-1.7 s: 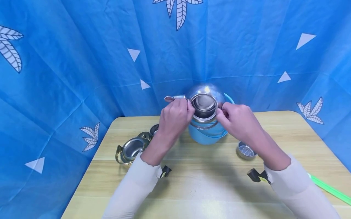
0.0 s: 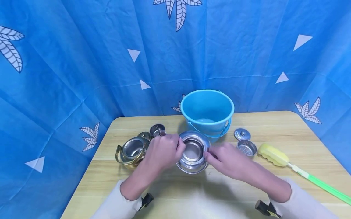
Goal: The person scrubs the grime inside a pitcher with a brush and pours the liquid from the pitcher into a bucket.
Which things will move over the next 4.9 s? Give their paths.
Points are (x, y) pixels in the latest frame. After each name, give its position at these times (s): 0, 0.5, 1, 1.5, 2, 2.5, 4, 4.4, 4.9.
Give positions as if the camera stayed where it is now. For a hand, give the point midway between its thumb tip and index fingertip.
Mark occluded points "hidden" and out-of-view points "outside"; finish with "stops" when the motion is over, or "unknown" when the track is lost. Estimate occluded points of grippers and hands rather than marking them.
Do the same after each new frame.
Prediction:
silver steel pitcher: (192, 150) (193, 157) (195, 160) (196, 162) (196, 161) (195, 160) (190, 152) stops
left hand: (175, 145) (177, 151) (180, 153) (182, 154) (184, 152) (183, 151) (178, 144) (177, 143) (175, 143)
right hand: (206, 159) (206, 164) (207, 166) (205, 169) (204, 167) (202, 166) (197, 155) stops

